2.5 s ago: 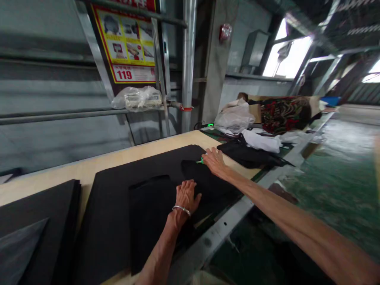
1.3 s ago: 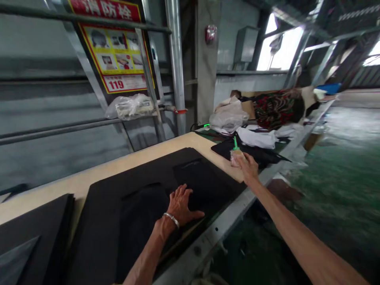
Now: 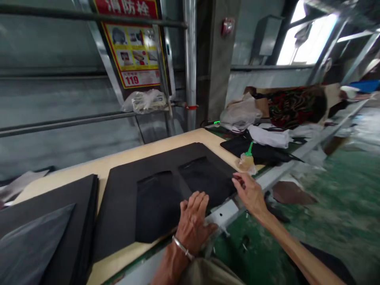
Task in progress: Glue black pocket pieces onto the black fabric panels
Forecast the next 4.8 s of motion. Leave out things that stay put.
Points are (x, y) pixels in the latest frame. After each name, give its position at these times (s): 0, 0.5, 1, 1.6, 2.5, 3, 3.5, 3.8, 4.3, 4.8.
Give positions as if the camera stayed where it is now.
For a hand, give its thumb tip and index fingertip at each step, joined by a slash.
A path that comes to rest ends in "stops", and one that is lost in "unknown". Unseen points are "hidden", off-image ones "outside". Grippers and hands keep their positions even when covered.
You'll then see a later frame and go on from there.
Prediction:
black pocket piece: (158, 206) (156, 192) (114, 161) (100, 152) (134, 207) (138, 204) stops
left hand: (211, 223)/(208, 197) (163, 204)/(165, 211) (93, 162)/(97, 159) (73, 159)/(72, 156) (127, 271)/(123, 243) (138, 241)/(129, 227) (136, 251)/(127, 232) (137, 249)/(127, 231) (136, 249)/(127, 233) (135, 251)/(125, 237)
right hand: (234, 178)/(232, 175) (186, 189)/(187, 192) (131, 184)/(146, 166) (110, 151)/(116, 157) (148, 207)/(153, 199) (152, 204)/(155, 193) (153, 210)/(157, 199) (152, 209)/(156, 194) (151, 210)/(158, 189) (155, 209)/(159, 187)

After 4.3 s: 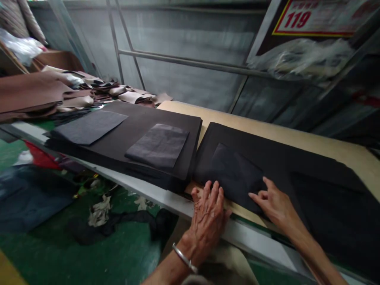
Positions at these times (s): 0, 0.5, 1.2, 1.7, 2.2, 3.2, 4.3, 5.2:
black pocket piece: (234, 175) (233, 174) (245, 181) (255, 184) (262, 187) (257, 179) (252, 167) (253, 179)
left hand: (229, 208)/(223, 188) (227, 208)/(220, 189) (216, 190)/(219, 191) (217, 191)/(218, 189) (226, 187)/(216, 190) (242, 183)/(240, 168) (242, 184)/(241, 169) (239, 183)/(239, 168)
right hand: (249, 191)/(259, 177) (250, 192)/(261, 177) (253, 190)/(246, 183) (251, 190)/(245, 182) (243, 197)/(247, 182) (267, 171)/(271, 164) (256, 150)/(264, 136) (229, 154)/(224, 150)

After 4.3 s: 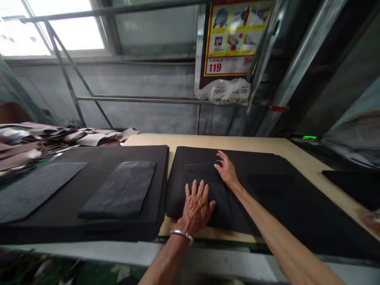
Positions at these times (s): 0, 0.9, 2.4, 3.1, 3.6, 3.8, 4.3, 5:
black pocket piece: (208, 186) (210, 199) (207, 198) (206, 197) (203, 196) stops
black pocket piece: (288, 202) (288, 202) (288, 202) (288, 202) (288, 202) (291, 211) (315, 221) (369, 172)
left hand: (212, 202)/(208, 186) (210, 201)/(207, 185) (198, 171)/(198, 167) (196, 175)/(194, 164) unknown
right hand: (215, 164)/(218, 151) (197, 174)/(193, 170) (193, 181)/(190, 169) (232, 177)/(236, 170) (364, 245)/(371, 244) (372, 249)/(375, 258) (373, 256)/(362, 253) outside

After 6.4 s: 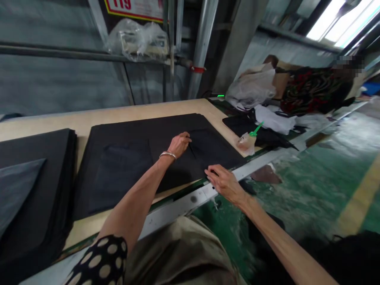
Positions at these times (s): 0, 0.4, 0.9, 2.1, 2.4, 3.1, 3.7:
left hand: (188, 142)/(192, 143) (187, 142)/(191, 143) (186, 142)/(191, 143) (213, 153)/(216, 146) (214, 154)/(215, 146) (217, 155)/(215, 145) (217, 156)/(215, 146)
right hand: (209, 176)/(203, 173) (210, 175)/(204, 172) (210, 176)/(203, 171) (209, 178)/(204, 173) (213, 176)/(207, 170) (239, 154)/(235, 151) (233, 156)/(232, 148)

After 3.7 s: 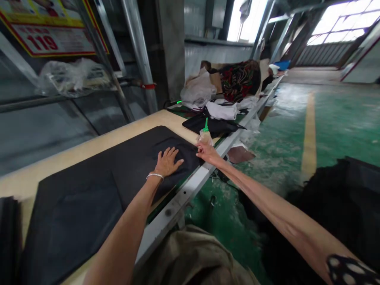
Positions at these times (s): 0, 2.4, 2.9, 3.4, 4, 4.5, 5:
left hand: (182, 159)/(179, 151) (186, 163)/(179, 152) (186, 163)/(179, 152) (185, 163)/(179, 152) (180, 163)/(179, 152) (176, 161)/(179, 153) (171, 156)/(174, 150)

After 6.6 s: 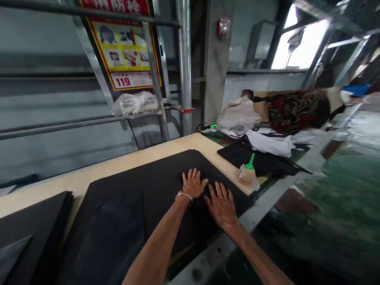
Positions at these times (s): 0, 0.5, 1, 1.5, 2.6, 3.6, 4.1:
black pocket piece: (207, 192) (204, 195) (202, 198) (200, 202) (215, 207) stops
large black fabric panel: (159, 204) (159, 204) (159, 204) (159, 204) (155, 209) (160, 219) (163, 225)
left hand: (206, 181)/(199, 174) (192, 180)/(189, 174) (190, 188)/(186, 177) (190, 191)/(186, 179) (177, 178)/(172, 169) unknown
right hand: (206, 199)/(209, 187) (206, 199)/(209, 187) (201, 202)/(206, 189) (188, 182)/(188, 175) (213, 164)/(213, 166) unknown

